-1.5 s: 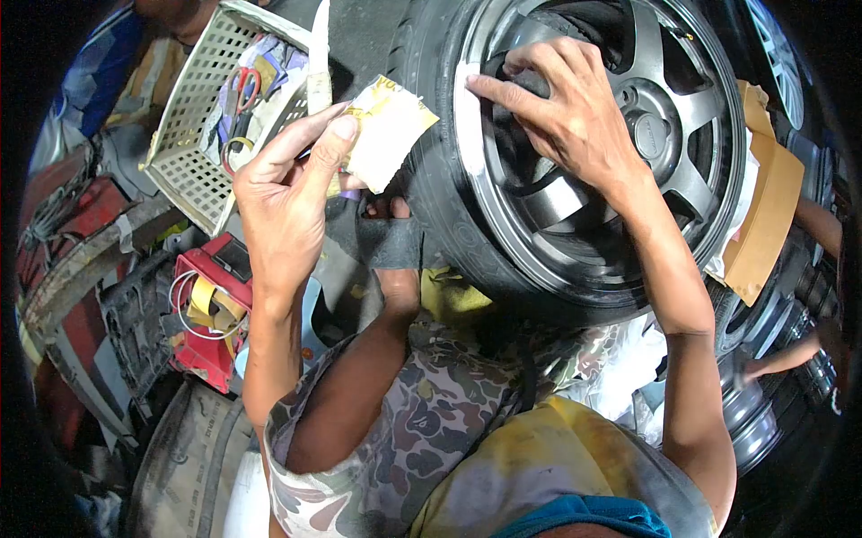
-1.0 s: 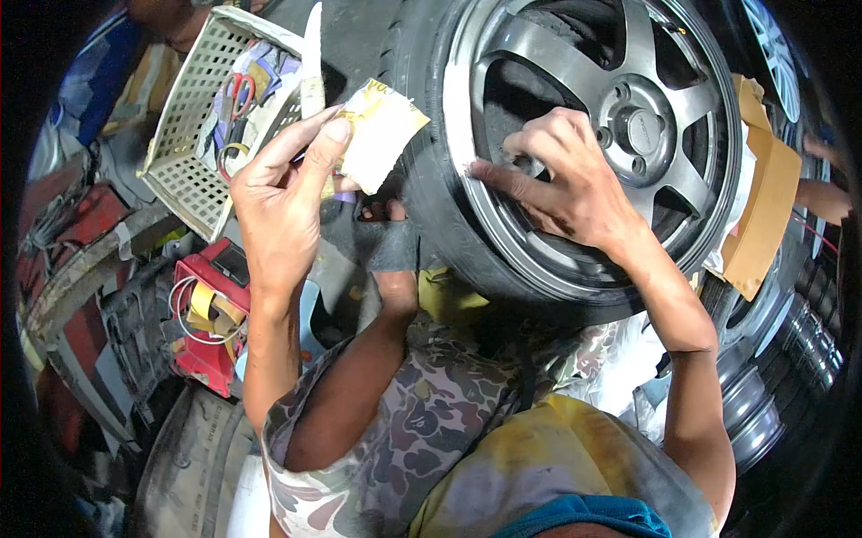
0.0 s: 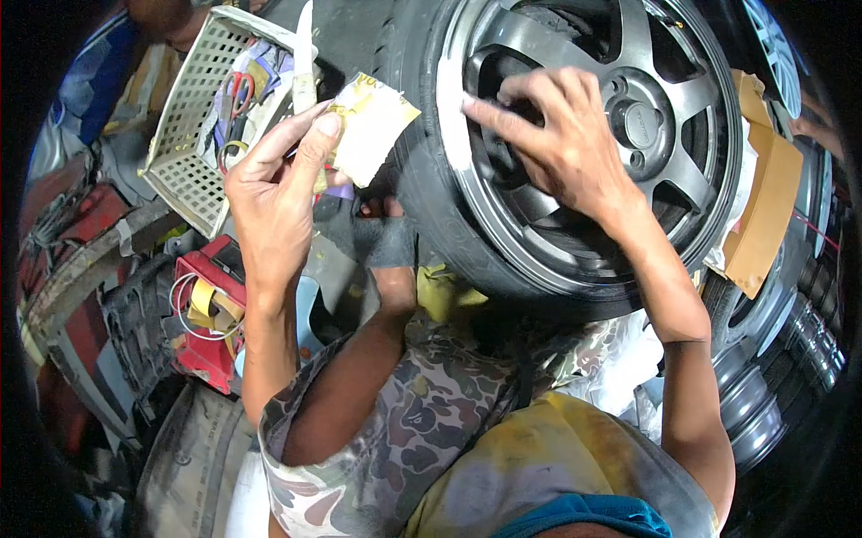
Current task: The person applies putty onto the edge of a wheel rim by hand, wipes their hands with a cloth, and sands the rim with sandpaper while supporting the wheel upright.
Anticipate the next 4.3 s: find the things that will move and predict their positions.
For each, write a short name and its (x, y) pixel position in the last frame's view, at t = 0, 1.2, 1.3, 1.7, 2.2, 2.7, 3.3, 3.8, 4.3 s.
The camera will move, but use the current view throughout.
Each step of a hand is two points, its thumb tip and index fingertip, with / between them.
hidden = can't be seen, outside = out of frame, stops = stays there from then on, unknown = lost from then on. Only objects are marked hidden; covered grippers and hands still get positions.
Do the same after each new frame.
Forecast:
yellowish putty mixing card: (369, 126) (347, 108) (355, 112) (359, 119) (363, 120) (363, 120) (355, 124) (316, 153) (368, 454)
thin putty knife: (304, 70) (280, 64) (291, 66) (299, 66) (301, 67) (303, 68) (298, 74) (279, 93) (298, 212)
left hand: (330, 117)/(330, 102) (311, 103)/(314, 90) (316, 108)/(318, 94) (324, 114)/(326, 98) (329, 115)/(328, 97) (332, 115)/(330, 97) (326, 118)/(327, 101) (306, 138)/(315, 118) (375, 317)/(392, 277)
right hand: (522, 138)/(473, 104) (514, 137)/(471, 106) (516, 119)/(470, 88) (508, 108)/(451, 77) (508, 114)/(443, 89) (514, 159)/(453, 130) (508, 178)/(450, 154) (504, 75)/(453, 23) (313, 269)/(279, 102)

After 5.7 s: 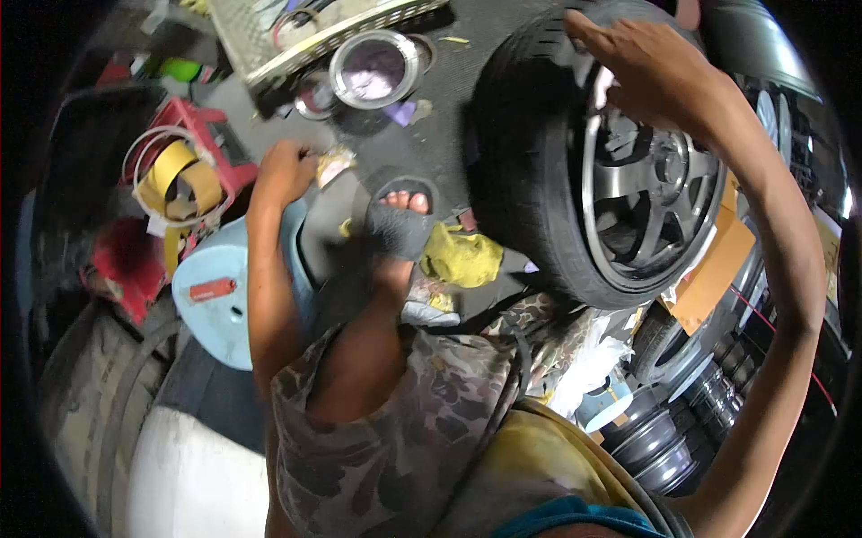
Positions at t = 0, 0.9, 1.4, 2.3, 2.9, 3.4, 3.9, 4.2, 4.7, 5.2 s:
thin putty knife: hidden (526, 232) (497, 263) (498, 264) (499, 264) (478, 284) hidden hidden hidden hidden
yellow rag: (461, 256) (468, 263) (435, 266) (474, 270) stops
round metal can lid: (317, 94) (317, 94) (317, 94) (317, 94) (324, 110) (275, 94) (374, 68) (374, 69) (266, 134) (262, 132)
red and gray putty can: (374, 70) (374, 70) (374, 70) (374, 70) (374, 70) (374, 70) (383, 72) (380, 75) (279, 135) (273, 133)
white wiping cloth: (428, 304) (428, 304) (428, 304) (428, 304) (428, 304) (428, 304) (426, 309) (452, 297) (405, 194) (425, 209)
left hand: (314, 154)/(309, 154) (435, 245)/(435, 224) (443, 297)/(451, 279) (305, 149)/(290, 120) (333, 130)/(305, 83) (322, 109)/(251, 83) (400, 100)/(353, 56) (406, 95)/(367, 47) (351, 166)/(319, 128) (415, 175)/(414, 149)
right hand: (623, 71)/(601, 40) (522, 258)/(545, 187) (488, 269)/(510, 201) (472, 320)/(449, 292) (491, 301)/(516, 245) (483, 287)/(497, 234) (449, 327)/(447, 274) (474, 311)/(497, 251) (445, 235)/(467, 147) (426, 233)/(451, 135)

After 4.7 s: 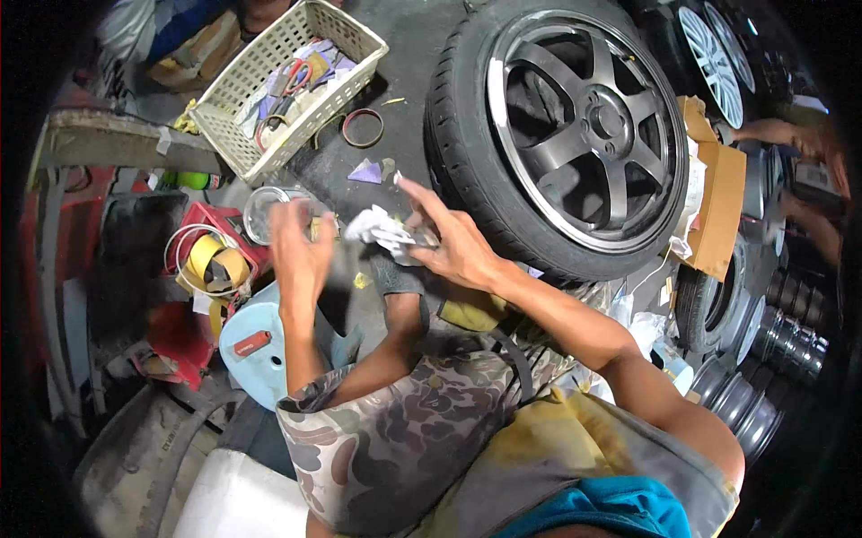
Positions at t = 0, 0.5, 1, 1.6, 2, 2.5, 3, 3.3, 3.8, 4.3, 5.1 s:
thin putty knife: hidden hidden (412, 197) (419, 224) (414, 237) (398, 228) (383, 214) (381, 220) (380, 226) (416, 241) (482, 271)
white wiping cloth: (381, 231) (393, 238) (371, 204) (380, 231) (386, 261) (356, 249) (354, 246) (357, 233) (370, 230) (409, 283) (430, 268)
left hand: (335, 222)/(305, 201) (374, 211)/(371, 194) (368, 222)/(381, 203) (382, 261)/(380, 233) (375, 280)/(365, 272) (354, 272)/(343, 259) (333, 262)/(328, 248) (340, 242)/(341, 236) (357, 248)/(373, 235) (417, 288)/(409, 276) (434, 280)/(437, 270)
right hand: (417, 252)/(401, 177) (389, 249)/(382, 172) (381, 216)/(396, 147) (400, 252)/(394, 268) (388, 270)/(380, 262) (364, 264)/(361, 262) (359, 249)/(356, 259) (353, 243)/(361, 237) (379, 227)/(381, 226) (435, 296)/(437, 291) (470, 281)/(465, 264)

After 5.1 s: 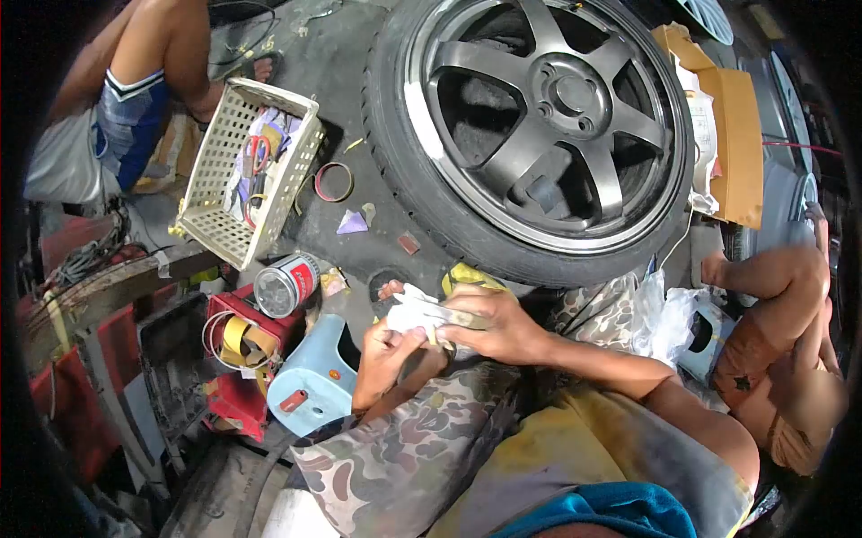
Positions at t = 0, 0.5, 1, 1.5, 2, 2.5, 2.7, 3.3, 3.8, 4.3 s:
thin putty knife: (455, 317) (395, 289) (408, 271) (405, 286) (419, 349) (433, 331) (431, 340) (467, 293) hidden hidden
white wiping cloth: (416, 315) (385, 307) (407, 300) (385, 299) (404, 325) (418, 318) (417, 327) (309, 200) (320, 206) (320, 206)
left hand: (420, 328)/(423, 316) (388, 324)/(388, 309) (390, 323)/(381, 306) (378, 316)/(379, 298) (393, 330)/(395, 319) (414, 335)/(416, 320) (414, 335)/(417, 325) (305, 250)/(294, 241) (296, 283)/(251, 275) (270, 271)/(220, 270)
right hand: (443, 331)/(438, 314) (394, 322)/(401, 321) (404, 304)/(391, 312) (414, 315)/(410, 309) (424, 352)/(425, 356) (437, 338)/(437, 341) (440, 349)/(437, 350) (477, 314)/(468, 294) (396, 269)/(387, 222) (350, 295)/(350, 286)

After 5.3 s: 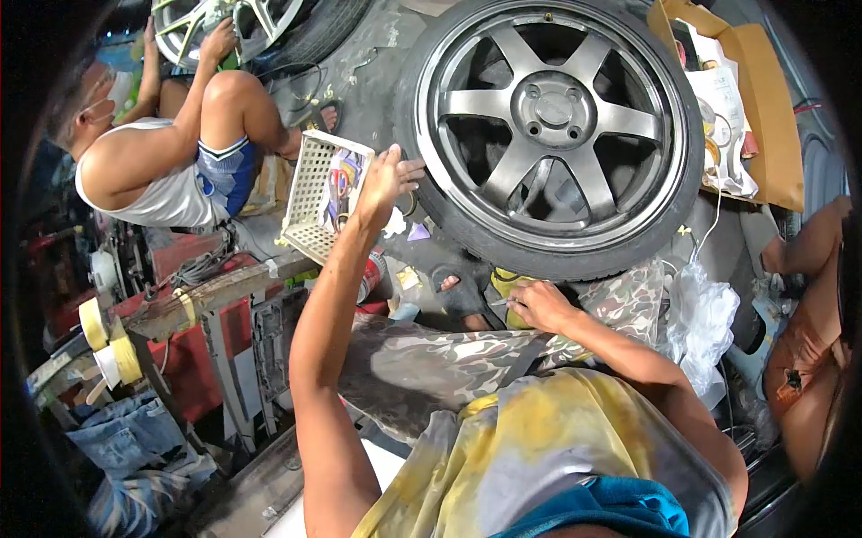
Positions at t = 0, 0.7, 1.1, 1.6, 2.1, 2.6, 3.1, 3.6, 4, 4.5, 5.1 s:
dark six-spoke wheel with tire: (550, 128) (550, 128) (548, 131) (525, 122) (506, 53) (588, 107) (580, 148) (542, 76) (522, 51) (548, 60) (561, 107)
left hand: (394, 139)/(403, 148) (334, 113)/(327, 142) (428, 192)/(445, 202) (381, 157)/(421, 149) outside unknown
right hand: (512, 302)/(515, 297) (551, 226)/(567, 219) (579, 198)/(597, 178) (549, 163)/(565, 146) (475, 192)/(505, 177) (540, 313)/(555, 309) unknown

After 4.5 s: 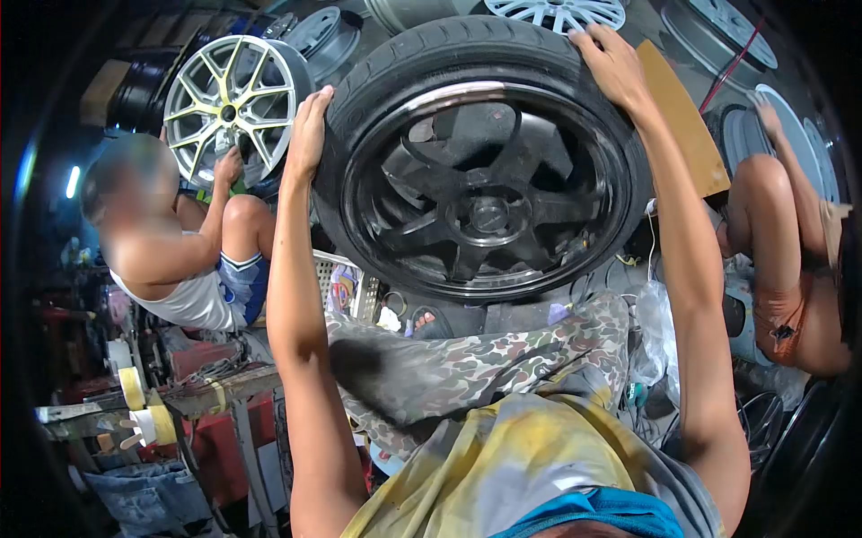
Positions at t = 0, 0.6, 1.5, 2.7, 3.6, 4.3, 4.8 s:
dark six-spoke wheel with tire: (481, 164) (472, 212) (455, 233) (563, 171) (581, 146) (577, 144) (575, 155)
small flat red tool: hidden hidden hidden (380, 438) (392, 334) (395, 342) (395, 342)
left hand: (323, 87)/(333, 86) (307, 237)/(305, 205) (357, 246)/(328, 240) (370, 439)/(367, 435) (395, 337)/(385, 335) (378, 374)/(345, 367) (362, 423)/(347, 424)
right hand: (575, 33)/(585, 37) (643, 163)/(647, 159) (520, 78)/(539, 72) (645, 26)/(637, 25) (681, 26)/(667, 22) (687, 16)/(673, 13) (672, 16)/(659, 11)

